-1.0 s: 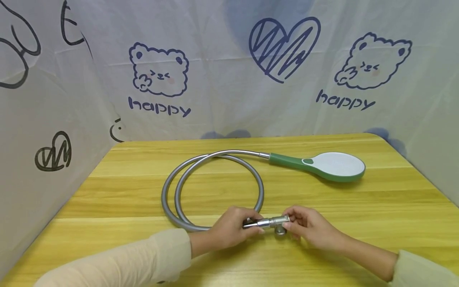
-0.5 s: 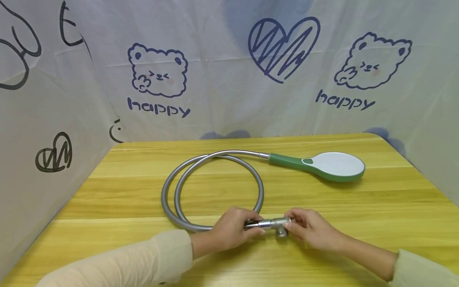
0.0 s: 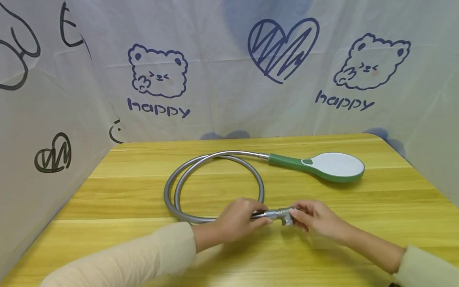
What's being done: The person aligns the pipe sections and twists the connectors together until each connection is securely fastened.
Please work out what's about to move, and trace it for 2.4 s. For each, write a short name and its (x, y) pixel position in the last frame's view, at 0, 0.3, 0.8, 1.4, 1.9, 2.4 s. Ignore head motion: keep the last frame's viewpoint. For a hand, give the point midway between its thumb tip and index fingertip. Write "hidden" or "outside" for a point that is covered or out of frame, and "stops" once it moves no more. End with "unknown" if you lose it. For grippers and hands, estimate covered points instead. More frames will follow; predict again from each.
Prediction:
silver metal angle valve: (285, 214) (290, 206) (296, 205) (294, 209) (293, 209) hidden
left hand: (267, 214) (272, 208) stops
right hand: (284, 209) (289, 201) (293, 198) (292, 202) (291, 203) unknown

